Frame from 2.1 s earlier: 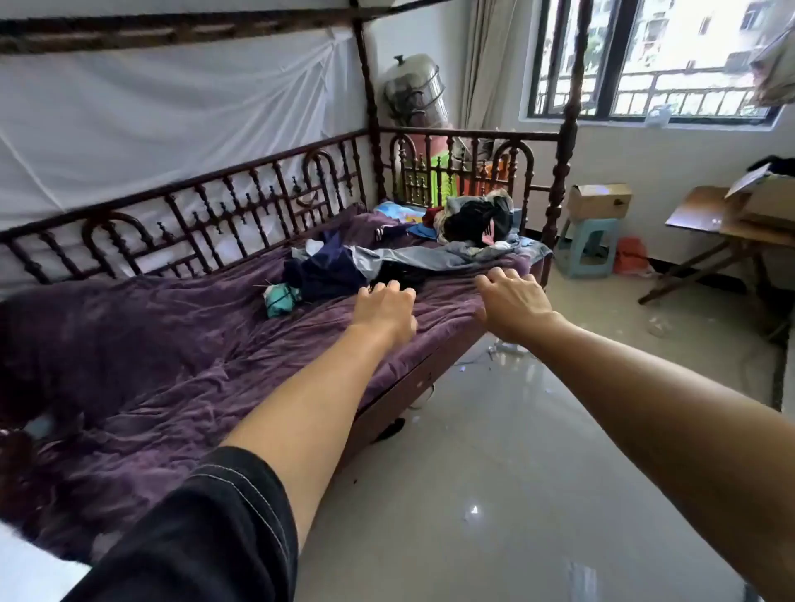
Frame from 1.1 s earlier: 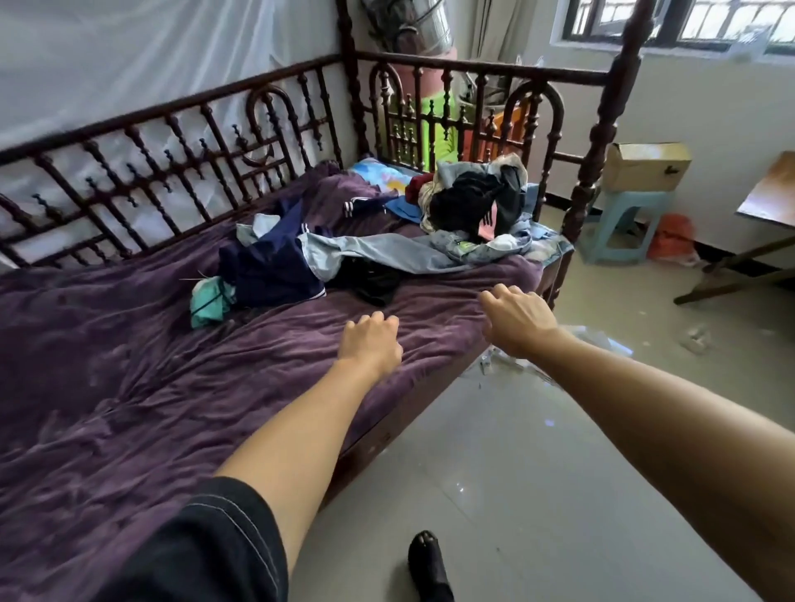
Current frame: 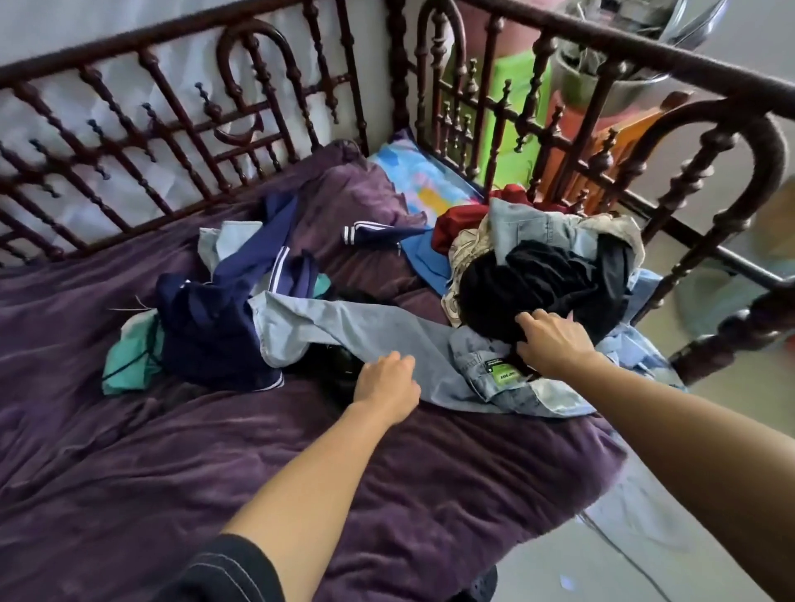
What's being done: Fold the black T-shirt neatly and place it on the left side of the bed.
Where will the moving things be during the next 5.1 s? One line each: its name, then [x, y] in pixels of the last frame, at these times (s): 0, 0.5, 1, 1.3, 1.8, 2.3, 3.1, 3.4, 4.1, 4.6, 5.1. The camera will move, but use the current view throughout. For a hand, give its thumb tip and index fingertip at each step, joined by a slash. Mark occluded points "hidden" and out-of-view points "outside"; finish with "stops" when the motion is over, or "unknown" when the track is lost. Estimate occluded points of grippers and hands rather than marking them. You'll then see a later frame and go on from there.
black T-shirt: [522, 285] [522, 285] [504, 288] [409, 353] [227, 528] [218, 513] [54, 432] outside outside [197, 543] [207, 533]
black garment with pink panels: [596, 298] [596, 298] [555, 323] [479, 353] [420, 455] stops
left hand: [413, 374]/[408, 368] [505, 330]/[511, 298] [479, 293]/[473, 296] [390, 324]/[389, 333] [151, 500]/[152, 508] [140, 474]/[129, 497] outside outside outside [93, 488]/[84, 478] [87, 494]/[85, 497]
right hand: [519, 340]/[523, 323] [565, 321]/[560, 281] [539, 262]/[550, 271] [440, 279]/[457, 288] [323, 427]/[336, 410] [272, 487]/[276, 471] [131, 313]/[135, 304] [72, 317]/[87, 297] [210, 402]/[234, 409] [231, 419]/[237, 417] [246, 415]/[254, 415]

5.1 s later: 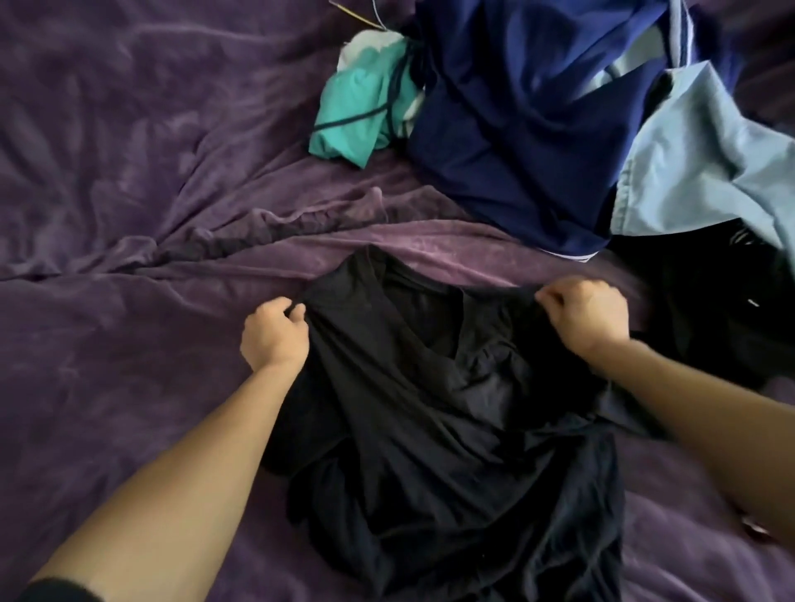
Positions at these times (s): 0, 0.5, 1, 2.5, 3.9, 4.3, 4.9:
black T-shirt: [453, 441] [451, 435] [449, 389] [451, 465] [482, 536] [508, 497] [419, 534]
left hand: [295, 304]/[288, 303] [332, 291]/[327, 284] [316, 250]/[303, 239] [295, 538]/[284, 531] [571, 418]/[570, 398] [621, 379]/[638, 360] [402, 411]/[412, 378]
right hand: [540, 295]/[544, 298] [475, 316]/[451, 292] [490, 196]/[492, 173] [651, 593]/[639, 601] [645, 514]/[671, 512] [615, 543]/[642, 540] outside/[529, 590]

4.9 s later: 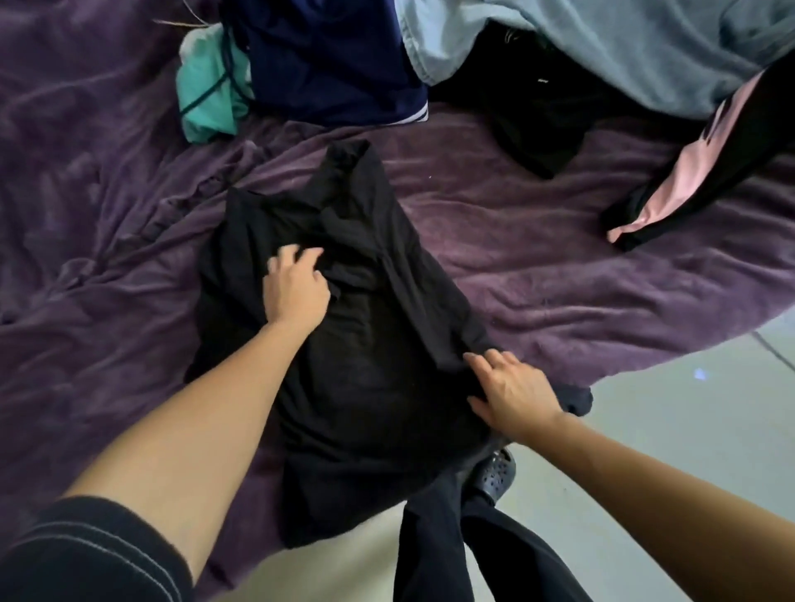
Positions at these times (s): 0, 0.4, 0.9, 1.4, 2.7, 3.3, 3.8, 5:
black T-shirt: [366, 354] [384, 359] [356, 362] [330, 352] [366, 338] [382, 352] [404, 418] [365, 292]
left hand: [314, 270]/[315, 246] [399, 334]/[425, 304] [241, 360]/[220, 329] [171, 300]/[172, 290] [418, 563]/[416, 534] [383, 507]/[356, 481] [387, 557]/[377, 601] [360, 427]/[359, 363]
right hand: [474, 410]/[472, 363] [550, 469]/[541, 441] [370, 429]/[375, 419] [311, 434]/[311, 424] [415, 389]/[411, 367] [526, 424]/[523, 392] [556, 485]/[571, 488] [473, 368]/[444, 327]

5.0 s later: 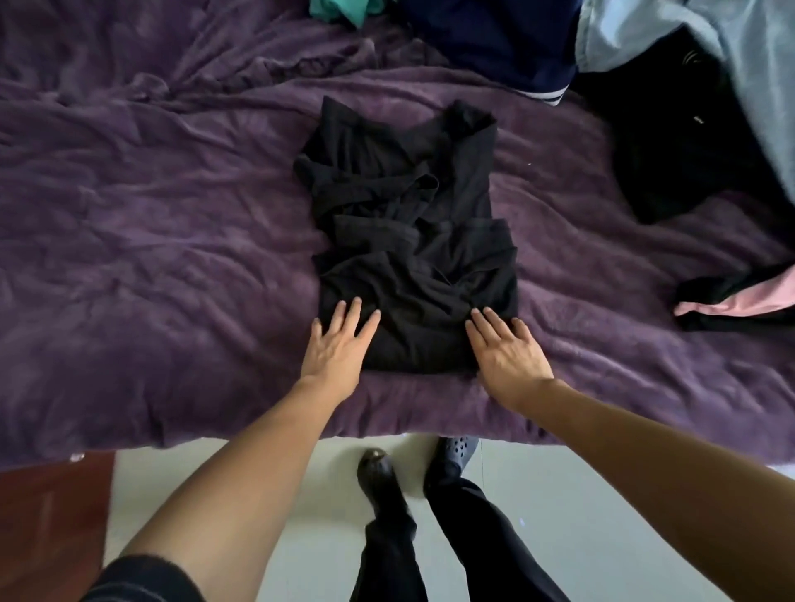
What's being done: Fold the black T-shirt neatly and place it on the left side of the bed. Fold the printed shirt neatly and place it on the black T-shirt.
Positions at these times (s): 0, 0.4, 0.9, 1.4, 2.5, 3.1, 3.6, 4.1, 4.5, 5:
black T-shirt: [412, 242] [411, 214] [406, 155] [401, 178] [313, 136] outside outside outside outside outside
left hand: [345, 364]/[373, 306] [329, 286]/[349, 288] [313, 80]/[311, 63] [358, 181]/[351, 148] [224, 155]/[225, 132] outside outside outside outside outside
right hand: [478, 364]/[470, 313] [498, 291]/[484, 284] [475, 98]/[487, 75] [445, 177]/[460, 154] [386, 79]/[382, 57] outside outside outside outside outside

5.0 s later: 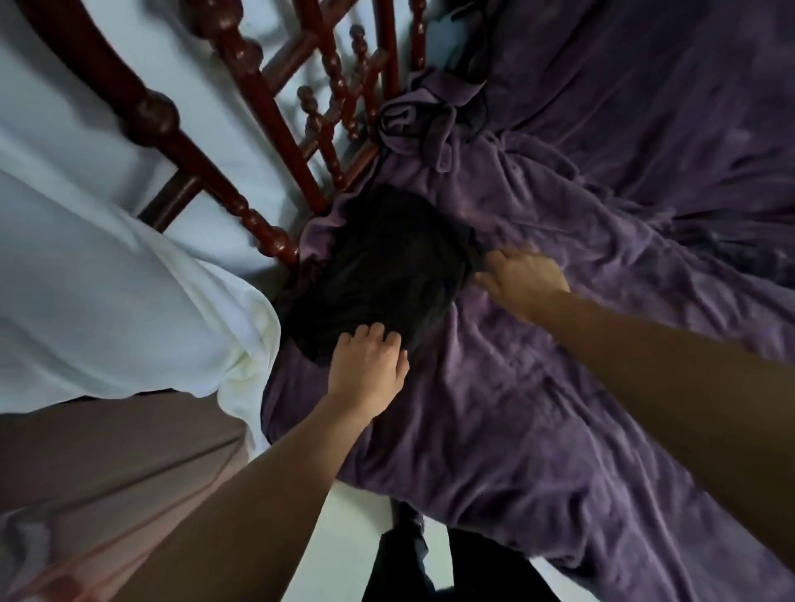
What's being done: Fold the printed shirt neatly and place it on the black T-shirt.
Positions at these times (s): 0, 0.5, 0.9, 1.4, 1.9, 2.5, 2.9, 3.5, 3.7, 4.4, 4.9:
left hand: [400, 354]/[384, 356] [660, 490]/[643, 463] outside outside outside outside outside outside outside outside outside
right hand: [476, 272]/[490, 258] outside outside outside unknown

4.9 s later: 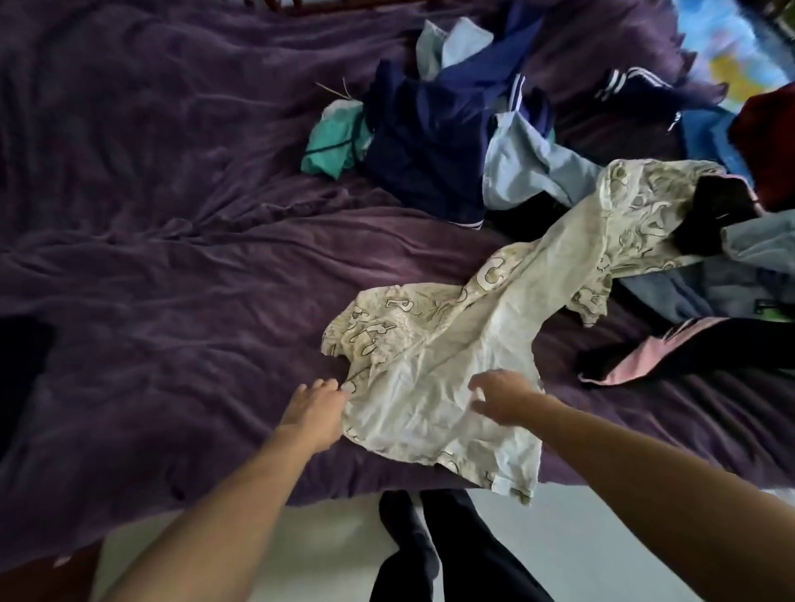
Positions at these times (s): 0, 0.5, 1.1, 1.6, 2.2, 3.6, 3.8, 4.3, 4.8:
cream printed shirt: [466, 348] [477, 338] [381, 322] [350, 344] [328, 351] [317, 581] [356, 427] [384, 333] [403, 357]
left hand: [336, 405]/[351, 392] [417, 340]/[416, 331] [246, 375]/[252, 353] [270, 371]/[270, 377] [270, 328]/[276, 266] [49, 319]/[18, 375] [189, 230]/[184, 246] [306, 208]/[291, 209] [441, 279]/[468, 276]
right hand: [469, 401]/[467, 384] [480, 266]/[484, 267] [408, 367]/[403, 359] [362, 325]/[372, 328] [383, 274]/[411, 264] [526, 299]/[555, 306] [491, 206]/[511, 206] [443, 210]/[444, 207] [466, 341]/[487, 343]

